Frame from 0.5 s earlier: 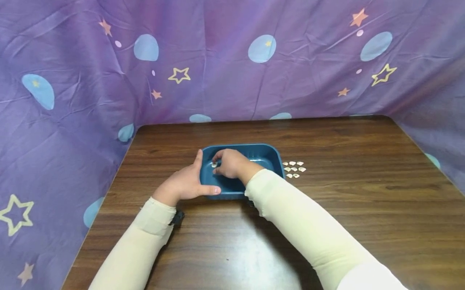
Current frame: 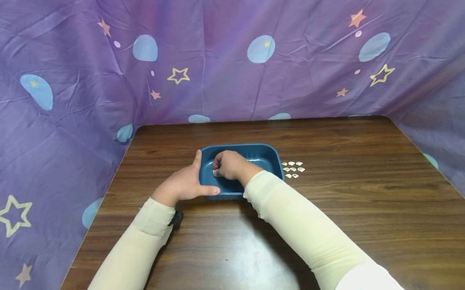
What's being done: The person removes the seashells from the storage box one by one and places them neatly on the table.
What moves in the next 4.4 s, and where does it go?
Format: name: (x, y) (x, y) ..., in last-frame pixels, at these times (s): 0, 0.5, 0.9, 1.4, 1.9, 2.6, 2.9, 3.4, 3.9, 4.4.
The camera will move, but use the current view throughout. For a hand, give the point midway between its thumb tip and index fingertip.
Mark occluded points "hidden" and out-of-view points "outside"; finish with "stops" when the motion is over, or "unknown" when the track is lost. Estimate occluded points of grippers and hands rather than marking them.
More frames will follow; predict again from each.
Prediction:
small white seashell: (215, 172) (216, 173) (217, 173) (216, 174) (217, 174) (212, 166) (222, 156) (276, 149) (305, 168) (302, 175)
right hand: (222, 172) (223, 173) (225, 173) (224, 174) (225, 174) (221, 167) (230, 156) (281, 150) (310, 168) (308, 175)

